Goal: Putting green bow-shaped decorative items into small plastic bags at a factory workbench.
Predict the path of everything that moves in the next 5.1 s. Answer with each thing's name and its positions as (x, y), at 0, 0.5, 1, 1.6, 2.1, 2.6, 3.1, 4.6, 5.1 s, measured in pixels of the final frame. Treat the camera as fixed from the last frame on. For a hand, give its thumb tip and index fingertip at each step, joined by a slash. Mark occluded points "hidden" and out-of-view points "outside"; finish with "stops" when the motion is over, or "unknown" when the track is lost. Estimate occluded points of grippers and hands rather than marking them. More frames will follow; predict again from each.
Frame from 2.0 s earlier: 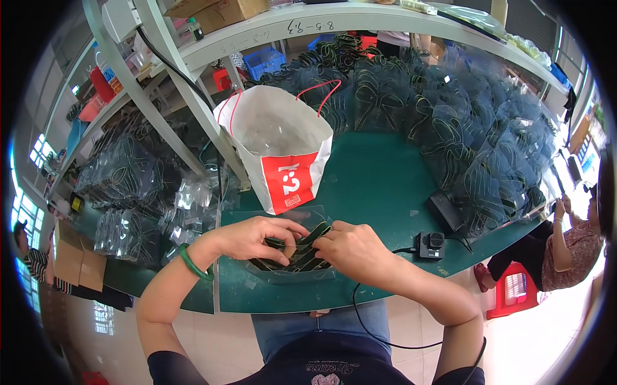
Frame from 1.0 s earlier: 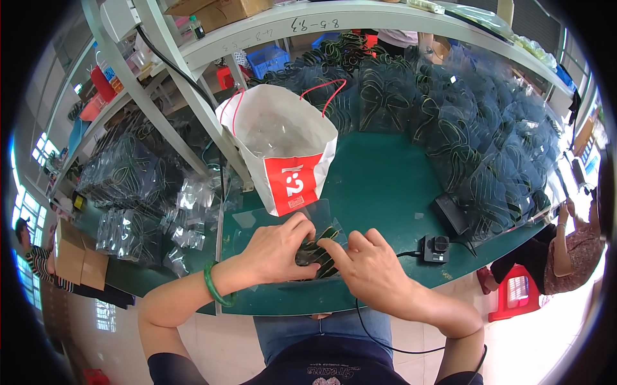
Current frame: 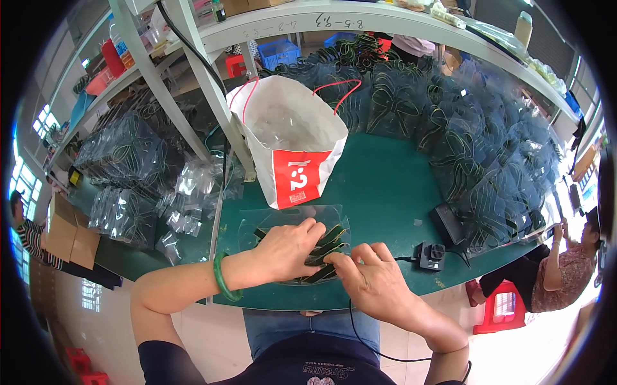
clear plastic package with green bow: (308, 251) (308, 253) (296, 252) (289, 242) (293, 241) (292, 242) (298, 239) (321, 233) (323, 231)
left hand: (314, 269)/(315, 236) (307, 266)/(303, 251) (255, 268)/(266, 267) (304, 289)/(307, 283) (308, 291)/(301, 281) (306, 290)/(304, 285) (286, 299)/(265, 272) (301, 261)/(298, 254) (302, 258)/(306, 254)
right hand: (344, 272)/(330, 258) (344, 274)/(335, 263) (353, 274)/(341, 268) (317, 273)/(318, 261) (331, 280)/(321, 268) (329, 275)/(324, 268) (334, 276)/(328, 269) (332, 282)/(326, 272) (336, 279)/(332, 270)

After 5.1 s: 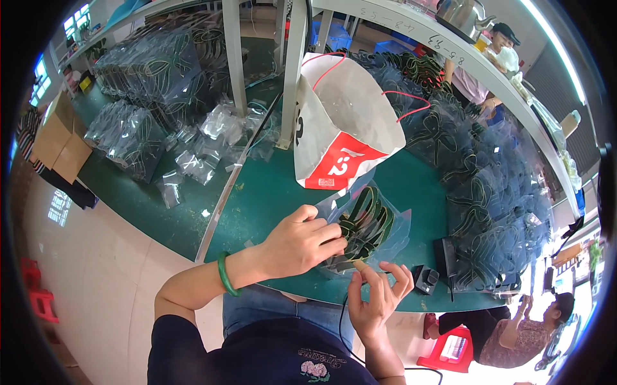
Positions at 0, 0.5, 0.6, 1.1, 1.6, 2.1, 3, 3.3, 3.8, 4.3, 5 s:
clear plastic package with green bow: (363, 227) (363, 225) (361, 222) (357, 223) (336, 217) (337, 216) (351, 228) (346, 228) (346, 232) (346, 230) (346, 226)
left hand: (335, 247)/(340, 244) (326, 265)/(331, 250) (321, 266)/(332, 248) (316, 262)/(329, 251) (318, 276)/(320, 257) (324, 273)/(320, 262) (312, 229)/(309, 208) (323, 251)/(323, 242) (312, 240)/(314, 228) (321, 249)/(329, 240) (311, 253)/(322, 232)
right hand: (358, 276)/(359, 267) (341, 276)/(346, 267) (341, 274)/(346, 266) (336, 272)/(337, 267) (337, 278)/(332, 264) (337, 274)/(334, 262) (368, 265)/(369, 256) (385, 259)/(383, 250) (384, 250)/(394, 239) (368, 260)/(364, 244) (367, 263)/(369, 244)

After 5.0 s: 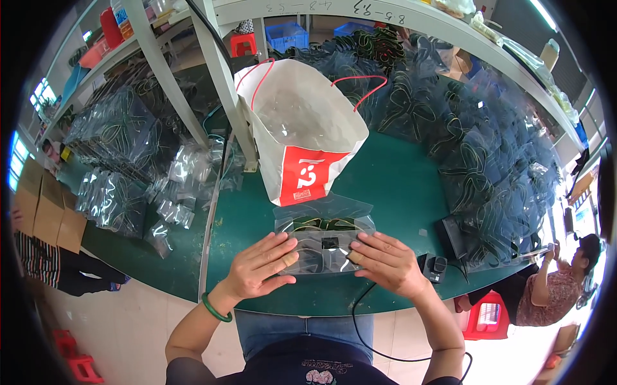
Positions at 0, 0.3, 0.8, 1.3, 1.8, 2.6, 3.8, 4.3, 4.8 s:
clear plastic package with green bow: (325, 242) (327, 238) (330, 242) (315, 257) (319, 258) (317, 260) (323, 254) (310, 268) (314, 271)
left hand: (295, 277)/(299, 255) (294, 270)/(298, 255) (285, 224)/(285, 196) (281, 291)/(240, 248) (275, 255)/(273, 248) (282, 262)/(294, 253) (294, 287)/(307, 272) (283, 304)/(289, 277) (293, 297)/(291, 250)
right hand: (357, 274)/(352, 256) (357, 273)/(353, 256) (321, 291)/(326, 273) (355, 296)/(359, 278) (319, 309)/(337, 283) (323, 297)/(320, 280) (319, 300)/(319, 281) (324, 305)/(322, 276) (313, 281)/(299, 268)

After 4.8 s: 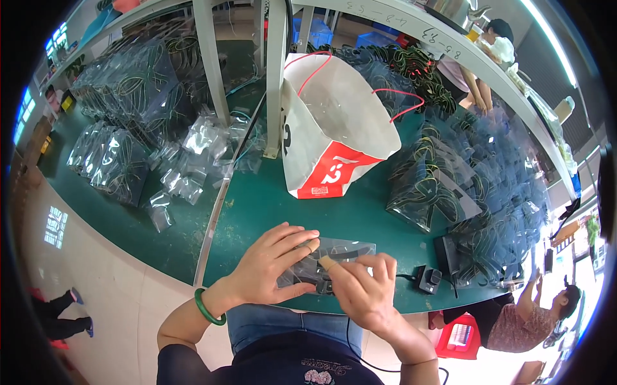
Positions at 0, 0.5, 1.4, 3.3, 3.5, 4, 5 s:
left hand: (311, 290)/(318, 243) (314, 286)/(324, 260) (314, 298)/(324, 250) (112, 177)/(92, 188) (128, 173)/(107, 174) (421, 346)/(434, 332) (292, 295)/(280, 217)
right hand: (335, 276)/(329, 261) (334, 275)/(335, 261) outside (389, 285)/(401, 274) (422, 278)/(429, 269) (474, 250)/(486, 237) (419, 296)/(419, 284)

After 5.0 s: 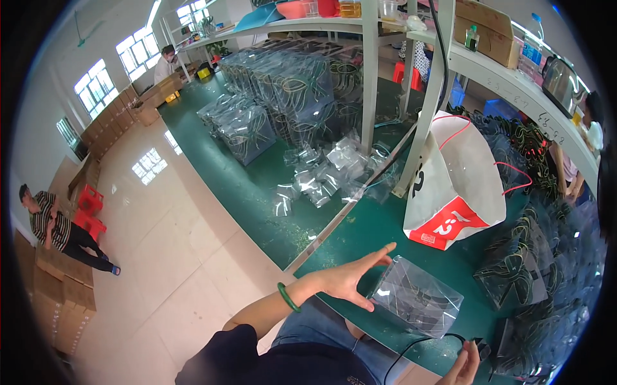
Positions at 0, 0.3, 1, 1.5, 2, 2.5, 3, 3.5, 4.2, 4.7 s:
clear plastic package with green bow: (416, 297) (416, 292) (247, 146) (273, 151) stops
clear plastic package with green bow: (508, 277) (508, 277) (508, 277) (512, 274) (473, 294) (444, 302) (458, 300) (454, 314) (433, 337) (427, 325)
left hand: (369, 312)/(391, 245) (375, 309)/(391, 249) (238, 149)/(208, 147) (258, 172)/(238, 163) (406, 312)/(426, 279) (422, 322)/(432, 317) (414, 312)/(443, 304) (406, 333)/(413, 334) (420, 344)/(431, 334) (389, 315)/(403, 314)
right hand: (467, 358)/(472, 347) outside (436, 354)/(445, 348) (532, 282)/(545, 271) (473, 321)/(477, 317) (450, 311)/(457, 310) (520, 373)/(515, 381) (433, 359)/(484, 335) (449, 329)/(448, 316) (416, 313)/(426, 305)

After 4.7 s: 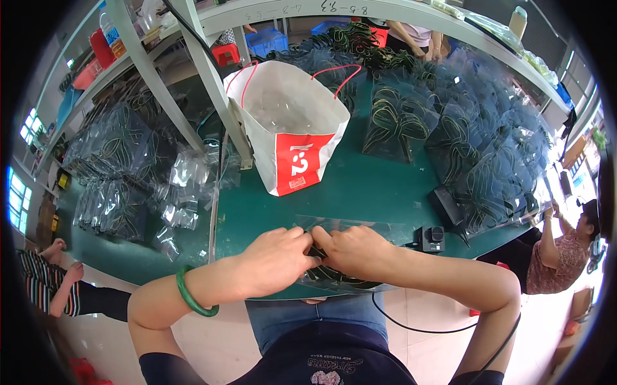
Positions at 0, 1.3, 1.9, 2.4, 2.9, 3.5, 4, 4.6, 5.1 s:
small clear plastic piece: hidden hidden hidden (166, 245) (150, 214) (314, 234) (343, 223) (359, 239) (346, 262)
left hand: (300, 275)/(313, 265) (303, 277)/(310, 268) (318, 273)/(318, 261) (157, 231)/(147, 229) (147, 247)/(145, 232) (311, 260)/(317, 257) (335, 246)/(336, 235) (338, 259)/(331, 219) (329, 269)/(336, 254)
right hand: (325, 256)/(327, 242) (330, 267)/(327, 256) (344, 267)/(338, 258) (419, 255)/(419, 243) (344, 273)/(338, 264) (344, 255)/(340, 236) (364, 247)/(372, 231) (385, 243)/(396, 229) (360, 278)/(369, 257)

